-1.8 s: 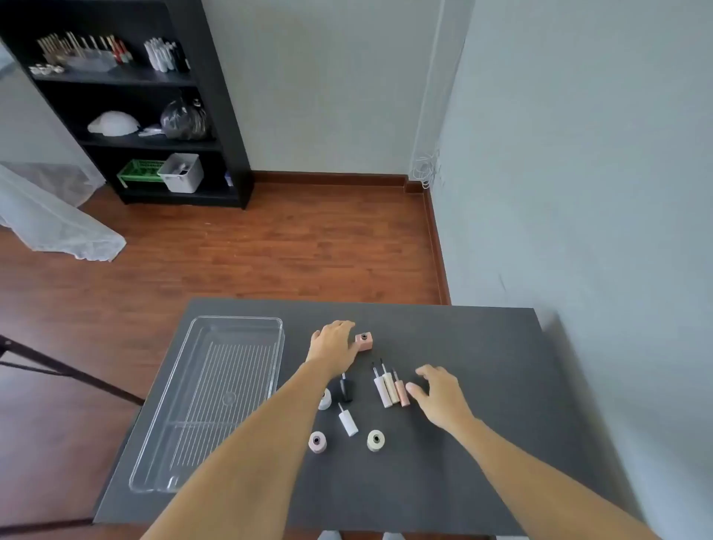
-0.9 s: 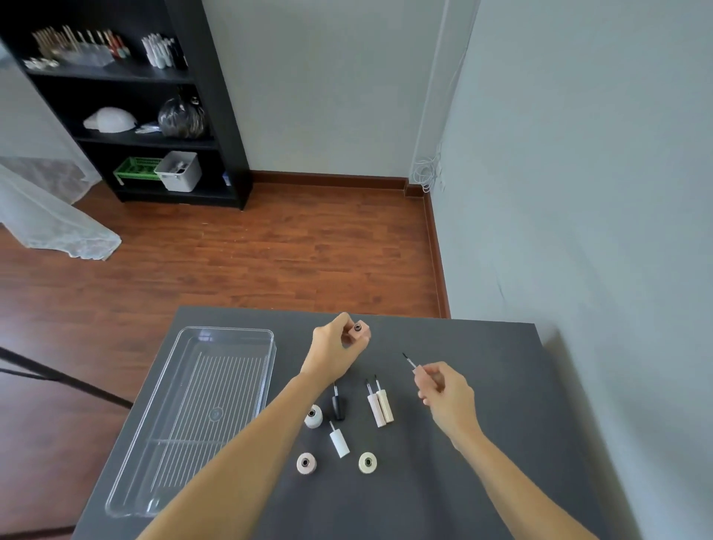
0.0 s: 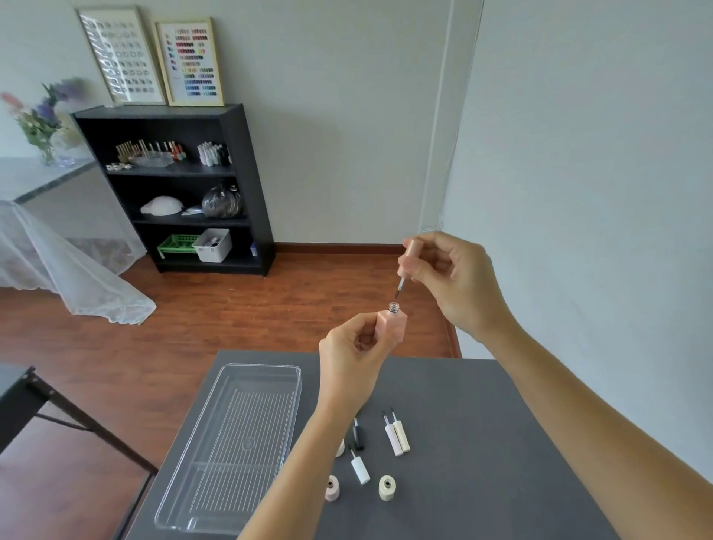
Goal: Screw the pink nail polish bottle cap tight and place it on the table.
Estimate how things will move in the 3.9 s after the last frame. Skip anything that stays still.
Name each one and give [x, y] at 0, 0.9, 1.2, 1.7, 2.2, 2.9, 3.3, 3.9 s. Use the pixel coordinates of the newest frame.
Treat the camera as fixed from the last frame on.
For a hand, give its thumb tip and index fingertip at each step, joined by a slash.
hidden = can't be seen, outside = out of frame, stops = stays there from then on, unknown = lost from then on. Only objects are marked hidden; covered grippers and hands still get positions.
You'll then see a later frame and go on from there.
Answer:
square pink nail polish bottle: [391, 324] [402, 296] [415, 290] [418, 288] [421, 291] [426, 293] [426, 293] [419, 309]
pink brush cap: [410, 257] [408, 260] [421, 259] [424, 253] [426, 257] [434, 258] [433, 260] [427, 281]
left hand: [398, 327]/[398, 327] [411, 298]/[411, 298] [425, 292]/[418, 297] [428, 289]/[423, 294] [431, 291]/[425, 295] [437, 292]/[430, 299] [435, 296]/[431, 296] [425, 314]/[420, 313]
right hand: [403, 260]/[405, 261] [400, 257]/[394, 236] [400, 253]/[421, 244] [422, 251]/[414, 233] [422, 256]/[409, 239] [422, 261]/[426, 245] [433, 256]/[415, 235] [424, 276]/[421, 265]

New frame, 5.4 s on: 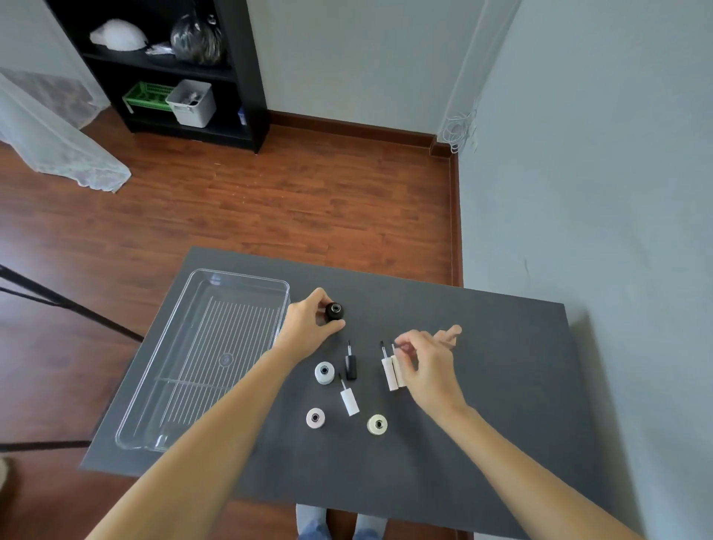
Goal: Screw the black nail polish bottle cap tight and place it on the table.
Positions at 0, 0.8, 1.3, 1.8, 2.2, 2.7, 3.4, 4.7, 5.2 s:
black nail polish bottle: [333, 312] [313, 302] [418, 228] [470, 207] [482, 202] [507, 193] [549, 202] [559, 209] [549, 216]
black brush cap: [350, 366] [387, 313] [558, 134] [576, 72] [527, 115] [557, 114] [615, 125] [611, 139] [601, 154]
left hand: [341, 325]/[328, 314] [333, 311]/[318, 302] [451, 240]/[429, 221] [520, 220]/[480, 197] [537, 213]/[494, 188] [557, 207]/[516, 180] [600, 214]/[558, 185] [608, 216]/[579, 187] [589, 220]/[573, 195]
right hand: [401, 352]/[397, 348] [379, 315]/[385, 321] [547, 126]/[530, 127] [547, 74]/[538, 59] [486, 127]/[502, 136] [520, 119]/[541, 112] [594, 113]/[591, 53] [603, 133]/[599, 101] [592, 148]/[585, 121]

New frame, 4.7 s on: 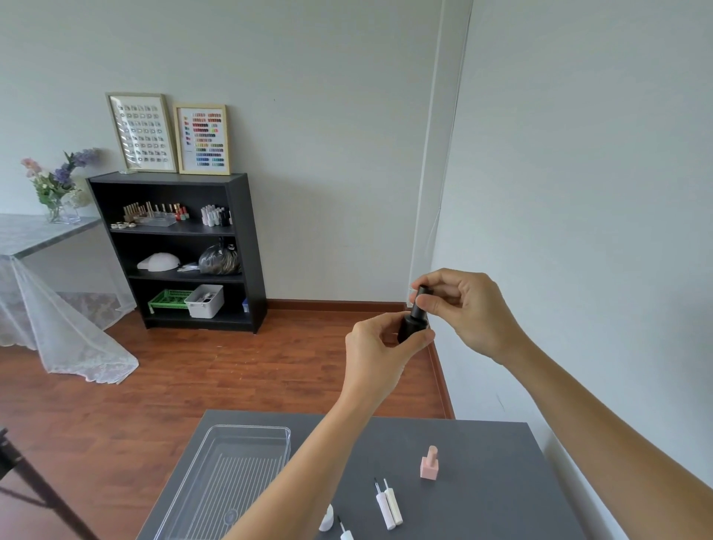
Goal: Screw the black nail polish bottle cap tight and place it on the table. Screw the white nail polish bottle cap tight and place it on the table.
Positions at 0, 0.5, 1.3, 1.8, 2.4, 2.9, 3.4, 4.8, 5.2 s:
black nail polish bottle: [411, 328] [412, 332] [426, 453] [436, 491] stops
black brush cap: [421, 301] [422, 306] [431, 432] [441, 476] stops
white nail polish bottle: [328, 518] [328, 518] [328, 518] [322, 512] [309, 498] [299, 481] [337, 387] [384, 335] [393, 335]
white brush cap: [346, 534] [346, 534] [346, 534] [346, 534] [346, 534] [339, 515] [379, 352] [391, 308] [400, 310]
left hand: [432, 329]/[422, 319] [431, 332]/[424, 323] [376, 455]/[370, 434] [318, 536]/[325, 497] [317, 512]/[314, 497] [311, 493]/[307, 477] [355, 391]/[346, 377] [406, 338]/[393, 328] [417, 337]/[400, 327]
right hand: [417, 299]/[412, 289] [418, 304]/[413, 295] [426, 437]/[426, 430] [441, 483]/[438, 477] [387, 495]/[389, 485] [344, 527]/[354, 526] [376, 359]/[380, 359] [385, 308]/[384, 303] [400, 309]/[387, 288]

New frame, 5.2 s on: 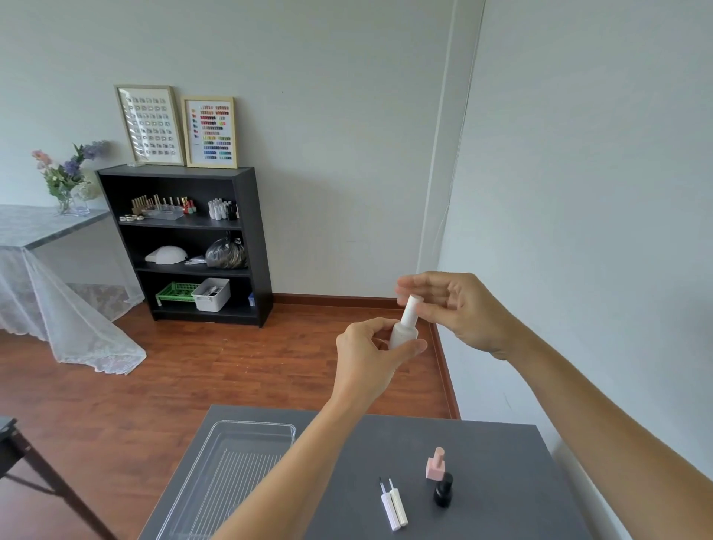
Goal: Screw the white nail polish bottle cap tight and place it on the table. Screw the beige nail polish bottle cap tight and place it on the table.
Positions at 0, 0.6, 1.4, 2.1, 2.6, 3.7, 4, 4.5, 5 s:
white nail polish bottle: [402, 336] [409, 343] [413, 348] [411, 412] [441, 492] [452, 521] stops
white brush cap: [411, 311] [418, 319] [421, 325] [421, 391] [450, 479] [457, 507] stops
beige nail polish bottle: outside outside outside outside outside outside outside [372, 432] [405, 332]
beige brush cap: [399, 507] [399, 507] [399, 507] [399, 507] [399, 507] [396, 504] [399, 493] [425, 387] [437, 262]
left hand: [427, 339]/[410, 327] [432, 346]/[417, 333] [433, 353]/[420, 341] [430, 420]/[416, 409] outside/[391, 482] outside outside [386, 445]/[381, 432] [423, 338]/[409, 331]
right hand: [410, 309]/[397, 287] [416, 316]/[409, 304] [416, 326]/[412, 312] [416, 390]/[416, 383] [451, 482]/[447, 479] [404, 500]/[410, 504] [405, 499]/[406, 504] [421, 386]/[421, 387] [437, 258]/[430, 244]

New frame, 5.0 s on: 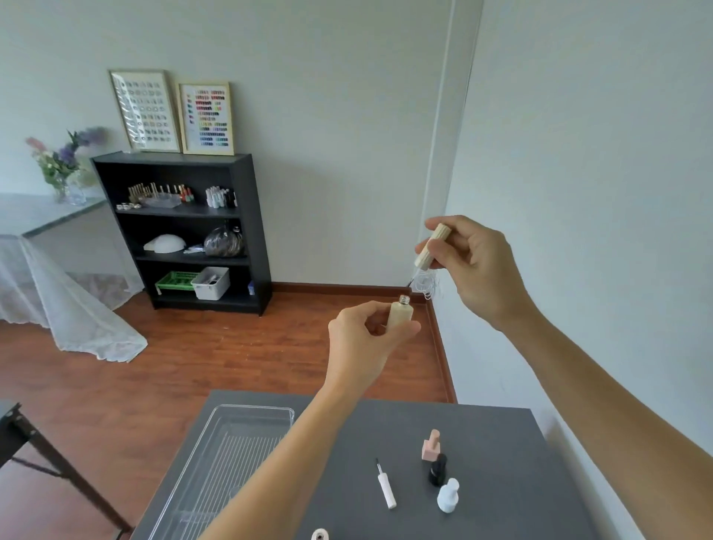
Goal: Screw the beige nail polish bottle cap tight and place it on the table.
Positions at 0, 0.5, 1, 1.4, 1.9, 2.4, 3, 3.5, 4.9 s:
beige nail polish bottle: [400, 315] [399, 298] [402, 295] [404, 294] [404, 292] [406, 298] [408, 299] [411, 302] [393, 419]
beige brush cap: [432, 246] [416, 246] [411, 256] [416, 258] [413, 256] [418, 264] [419, 267] [422, 268] [400, 396]
left hand: [418, 321]/[404, 314] [420, 303]/[405, 295] [423, 299]/[408, 294] [425, 299]/[409, 294] [424, 298]/[409, 292] [426, 303]/[413, 297] [428, 303]/[413, 296] [429, 306]/[416, 299] [338, 431]/[349, 412]
right hand: [433, 241]/[425, 227] [414, 241]/[406, 228] [395, 252]/[399, 230] [393, 258]/[418, 252] [412, 258]/[401, 225] [403, 254]/[408, 241] [408, 254]/[407, 244] [415, 260]/[419, 246] [397, 398]/[398, 396]

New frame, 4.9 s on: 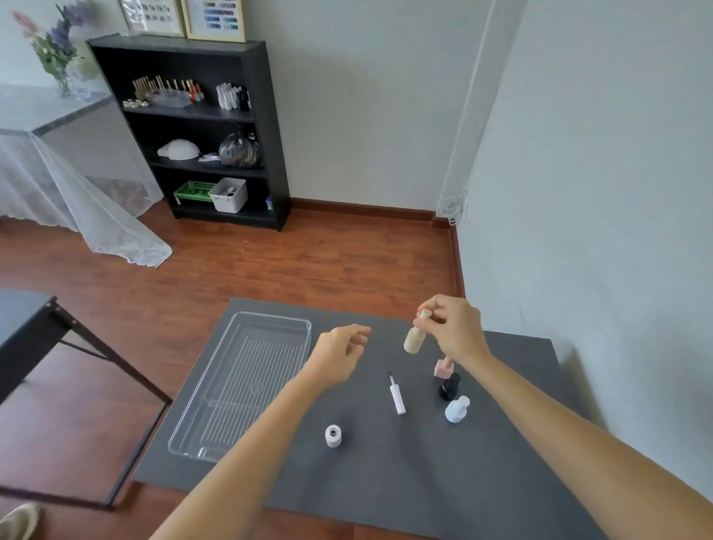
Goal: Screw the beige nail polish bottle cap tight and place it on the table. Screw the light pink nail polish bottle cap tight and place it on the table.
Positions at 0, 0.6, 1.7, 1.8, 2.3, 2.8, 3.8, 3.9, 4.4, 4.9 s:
beige nail polish bottle: [413, 341] [411, 373] [415, 377] stops
beige brush cap: [423, 320] [416, 358] hidden hidden [425, 367] stops
light pink nail polish bottle: [333, 435] [332, 433] [343, 373] [350, 352] [399, 243] [423, 198] [437, 198] [440, 201] [442, 205] [448, 208]
light pink brush cap: [398, 399] [398, 399] [395, 364] [402, 340] [465, 186] [468, 120] [452, 160] [456, 162] [456, 167] [463, 170]
left hand: [355, 347]/[367, 330] [333, 456]/[339, 423] [352, 390]/[352, 379] [358, 368]/[357, 357] [418, 251]/[406, 241] [446, 205]/[428, 196] [461, 206]/[444, 200] [464, 208]/[448, 202] [463, 211]/[445, 204] [470, 215]/[454, 209]
right hand: [418, 321]/[420, 319] [430, 364]/[421, 364] [395, 364]/[401, 373] [397, 340]/[404, 347] [464, 187]/[459, 178] [470, 119]/[459, 80] [444, 155]/[434, 135] [438, 156]/[447, 144] [451, 166]/[439, 133] [445, 156]/[449, 147]

